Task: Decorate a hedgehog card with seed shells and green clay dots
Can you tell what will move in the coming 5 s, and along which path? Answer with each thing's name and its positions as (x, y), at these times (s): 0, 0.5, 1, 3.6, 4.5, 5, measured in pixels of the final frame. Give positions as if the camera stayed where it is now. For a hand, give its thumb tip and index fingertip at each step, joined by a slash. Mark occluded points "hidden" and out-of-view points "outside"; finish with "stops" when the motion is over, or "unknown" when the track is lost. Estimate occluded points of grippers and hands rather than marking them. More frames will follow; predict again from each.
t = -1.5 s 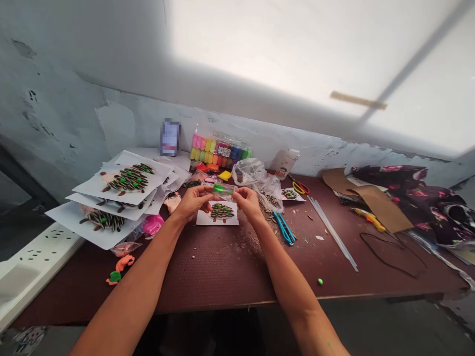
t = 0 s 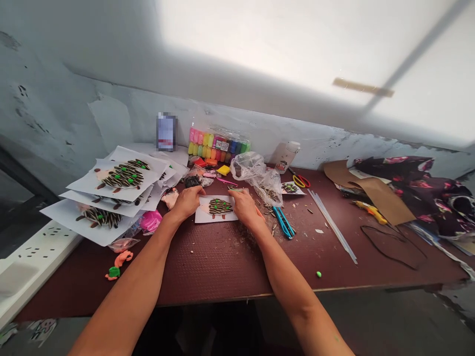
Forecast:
hedgehog card with seed shells and green dots: (217, 209) (212, 212) (216, 211) (131, 241) (107, 273) (99, 279)
left hand: (196, 195)/(205, 196) (195, 195)/(204, 196) (201, 195)/(204, 197) (222, 203)/(221, 198) stops
right hand: (237, 201)/(227, 192) (231, 201)/(225, 201) (233, 198)/(230, 200) (151, 211)/(143, 214) (131, 243)/(125, 237) (132, 241)/(132, 237)

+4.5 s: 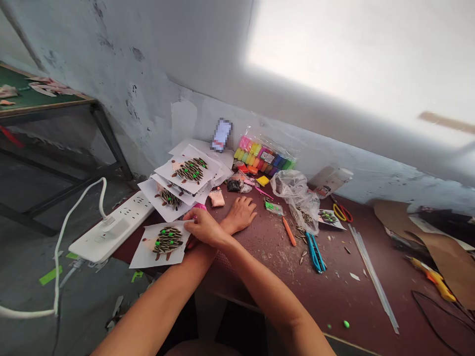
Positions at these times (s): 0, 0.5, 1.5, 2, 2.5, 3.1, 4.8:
right hand: (183, 227)/(179, 221) (184, 226)/(183, 223) (195, 227)/(191, 227) (220, 201)/(214, 203) (240, 176)/(235, 178) (237, 167)/(234, 169) (242, 157)/(239, 157)

